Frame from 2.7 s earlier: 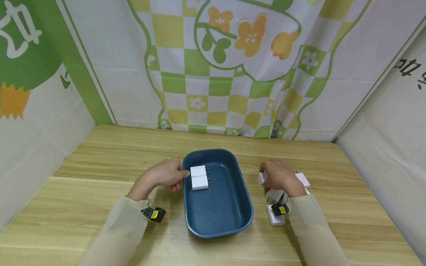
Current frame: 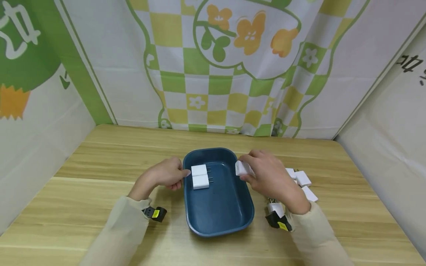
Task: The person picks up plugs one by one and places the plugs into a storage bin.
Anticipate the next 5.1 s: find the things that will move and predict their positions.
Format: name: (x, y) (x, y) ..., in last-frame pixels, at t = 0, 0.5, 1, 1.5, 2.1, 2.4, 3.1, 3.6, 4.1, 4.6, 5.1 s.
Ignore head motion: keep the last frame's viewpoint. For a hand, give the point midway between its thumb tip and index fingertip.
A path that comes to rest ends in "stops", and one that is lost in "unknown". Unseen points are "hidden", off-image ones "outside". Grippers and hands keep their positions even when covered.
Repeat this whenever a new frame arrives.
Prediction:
white plug adapter: (242, 168) (234, 172) (220, 175) (209, 177) (202, 182) (200, 186) (199, 194) (199, 197) (199, 197) (199, 195) (199, 193)
right hand: (233, 168) (225, 173) (211, 175) (201, 177) (195, 184) (194, 187) (192, 195) (193, 198) (195, 197) (194, 195) (193, 193)

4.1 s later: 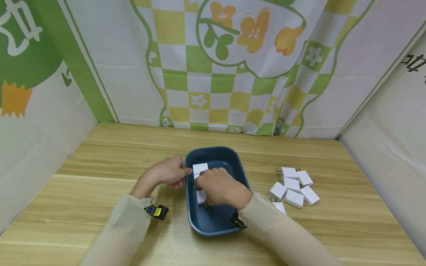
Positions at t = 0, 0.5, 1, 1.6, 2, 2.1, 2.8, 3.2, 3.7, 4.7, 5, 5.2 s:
right hand: (197, 196) (196, 194) (195, 191) (194, 191) (196, 187) (198, 186) (209, 182) (217, 181) (227, 177) (251, 173) (258, 178) (260, 181)

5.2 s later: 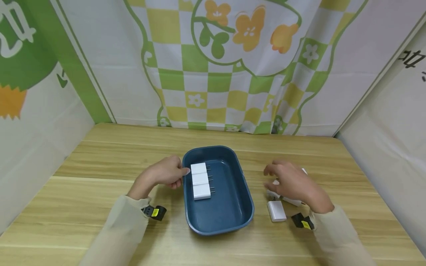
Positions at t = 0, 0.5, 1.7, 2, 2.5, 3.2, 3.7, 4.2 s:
white plug adapter: (277, 211) (277, 211) (268, 208) (266, 209) (265, 210) (266, 207) (271, 199) (272, 192)
right hand: (258, 180) (261, 194) (260, 208) (257, 207) (260, 209) (261, 206) (261, 197) (262, 189)

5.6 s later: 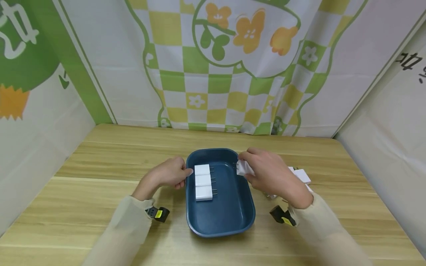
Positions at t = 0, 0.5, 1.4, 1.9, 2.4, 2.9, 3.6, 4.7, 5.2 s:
white plug adapter: (244, 168) (230, 164) (220, 166) (220, 167) (219, 168) (220, 169) (219, 169) (220, 169) (223, 168)
right hand: (236, 167) (222, 164) (215, 164) stops

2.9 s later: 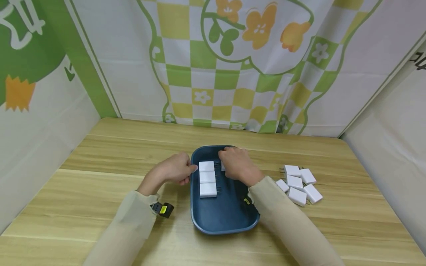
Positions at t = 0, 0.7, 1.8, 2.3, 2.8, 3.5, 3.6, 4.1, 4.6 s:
right hand: (218, 162) (219, 164) (219, 162) (219, 162) (226, 165) (242, 170) (243, 170) (251, 170) (260, 170)

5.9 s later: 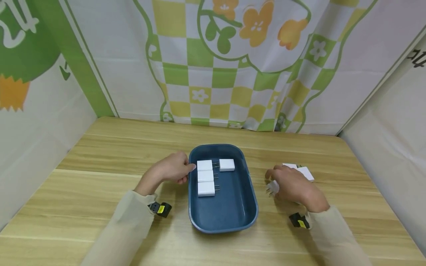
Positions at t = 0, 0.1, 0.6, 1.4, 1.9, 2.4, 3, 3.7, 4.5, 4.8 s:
white plug adapter: (273, 187) (273, 187) (272, 188) (270, 186) (269, 181) (270, 179) stops
right hand: (265, 187) (265, 187) (265, 186) (262, 186) (257, 181) (258, 179) (259, 178) stops

